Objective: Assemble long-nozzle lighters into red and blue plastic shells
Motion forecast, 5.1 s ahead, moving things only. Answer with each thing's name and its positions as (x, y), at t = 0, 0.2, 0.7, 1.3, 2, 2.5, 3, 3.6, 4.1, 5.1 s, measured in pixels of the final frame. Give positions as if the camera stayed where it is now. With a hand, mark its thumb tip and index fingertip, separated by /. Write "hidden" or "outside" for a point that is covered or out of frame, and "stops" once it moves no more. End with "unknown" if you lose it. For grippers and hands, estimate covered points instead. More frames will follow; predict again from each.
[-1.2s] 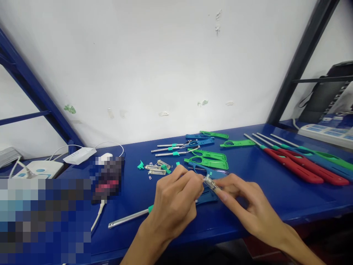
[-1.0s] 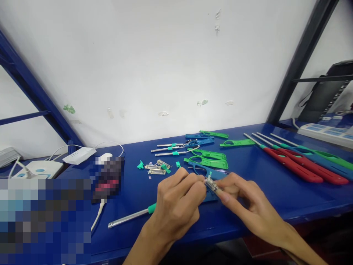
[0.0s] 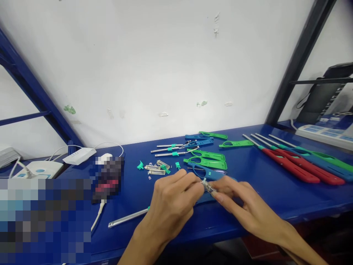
clear lighter fuel tank: (208, 188) (210, 183) (210, 184) (211, 189) (211, 181) (202, 191) (201, 193) (203, 193) (205, 192) (201, 193)
open blue lighter shell with long nozzle and green trigger: (199, 201) (199, 201) (199, 201) (199, 201) (199, 201) (181, 205) (181, 204) (191, 202) (203, 196) (183, 199)
left hand: (191, 181)/(199, 202) (191, 175)/(198, 187) (198, 180)/(208, 175) (200, 184)/(211, 185) (183, 182)/(192, 175) (182, 194)/(188, 193) (185, 191)/(190, 194) (185, 190)/(187, 202) (190, 192)/(196, 199) (180, 182)/(182, 188)
right hand: (214, 195)/(208, 195) (215, 187)/(209, 186) (214, 188)/(208, 185) (215, 189)/(209, 189) (216, 184)/(209, 182) (208, 189)/(202, 189) stops

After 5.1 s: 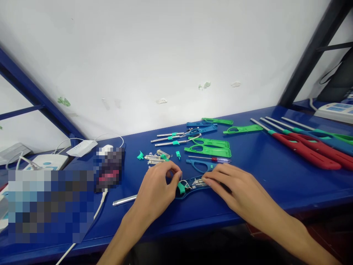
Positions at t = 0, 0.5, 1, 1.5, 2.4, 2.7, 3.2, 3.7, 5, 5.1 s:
clear lighter fuel tank: (201, 183) (201, 183) (197, 177) (195, 178) (195, 178) (194, 179) (196, 179) (194, 181) (202, 187) (202, 187)
left hand: (178, 172)/(181, 178) (182, 177)/(186, 181) (182, 179)/(186, 182) (182, 180)/(187, 182) (183, 181)/(188, 183) (183, 180)/(188, 183) (183, 181)/(188, 185) (181, 181)/(188, 187) (184, 199)/(189, 189) (184, 199)/(189, 188)
right hand: (207, 181)/(201, 180) (208, 181)/(201, 180) (201, 171)/(196, 174) (198, 172)/(193, 175) (202, 173)/(195, 175) (203, 175)/(193, 175) (203, 174)/(196, 177) (202, 177)/(194, 178) (210, 184)/(202, 184) (210, 185)/(202, 183)

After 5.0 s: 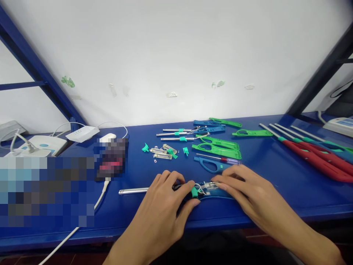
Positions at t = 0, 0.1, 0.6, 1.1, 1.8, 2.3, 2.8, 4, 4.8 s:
left hand: (193, 196)/(198, 186) (193, 196)/(199, 186) (194, 199)/(199, 187) (194, 200)/(199, 188) (195, 200)/(200, 187) (194, 201)/(199, 187) (194, 201)/(200, 187) (179, 204)/(204, 190) (185, 196)/(189, 170)
right hand: (222, 184)/(211, 183) (222, 184)/(211, 182) (219, 188)/(209, 182) (218, 182)/(207, 182) (219, 183)/(209, 182) (222, 185)/(208, 184) (222, 186)/(208, 184) (220, 206)/(208, 184) (214, 205)/(206, 183)

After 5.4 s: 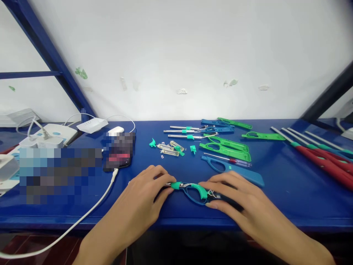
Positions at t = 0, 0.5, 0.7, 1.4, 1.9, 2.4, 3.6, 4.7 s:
clear lighter fuel tank: (217, 195) (218, 195) (217, 195) (233, 192) (233, 192) (228, 194) (226, 197) (227, 198)
open blue lighter shell with long nozzle and green trigger: (194, 191) (195, 192) (194, 191) (199, 193) (202, 191) (201, 193) (202, 195) (205, 198)
left hand: (169, 184)/(177, 185) (171, 184)/(178, 185) (166, 184)/(173, 181) (194, 203)/(200, 186) (192, 200)/(202, 183) (194, 200)/(204, 191) (196, 197)/(201, 194) (182, 191)/(199, 196)
right hand: (210, 202)/(198, 188) (211, 201)/(199, 185) (210, 203)/(199, 187) (242, 177)/(237, 165) (246, 177)/(238, 166) (227, 204)/(217, 192) (219, 204)/(210, 191) (221, 204)/(208, 190)

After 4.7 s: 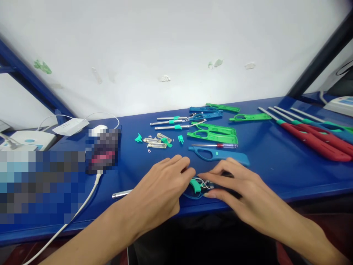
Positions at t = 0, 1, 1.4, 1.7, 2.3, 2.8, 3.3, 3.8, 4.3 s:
left hand: (169, 184)/(187, 186) (173, 186)/(187, 188) (178, 186)/(188, 187) (170, 186)/(186, 190) (177, 182)/(185, 190) (182, 180)/(185, 188) (183, 181)/(184, 189) (178, 181)/(183, 188) (179, 180)/(185, 187)
right hand: (207, 191)/(195, 179) (207, 191)/(196, 181) (207, 191)/(198, 184) (209, 191)/(201, 185) (207, 194)/(198, 183) (208, 192)/(198, 179) stops

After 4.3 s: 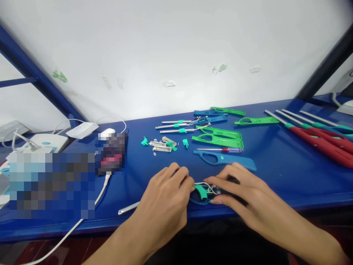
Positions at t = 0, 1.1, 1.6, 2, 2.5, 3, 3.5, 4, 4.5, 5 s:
left hand: (184, 184)/(190, 192) (184, 182)/(194, 192) (187, 180)/(194, 191) (187, 180)/(196, 192) (182, 188)/(196, 190) (185, 188)/(195, 191) (185, 186)/(193, 191) (187, 185)/(196, 191) (188, 183)/(199, 186) (190, 183)/(201, 188)
right hand: (213, 199)/(200, 184) (213, 197)/(202, 183) (213, 198)/(202, 185) (214, 197)/(202, 185) (205, 190)/(199, 183) (202, 186)/(194, 181) (203, 186)/(198, 183) (204, 186)/(201, 184) (204, 185)/(205, 182) (204, 185)/(203, 181)

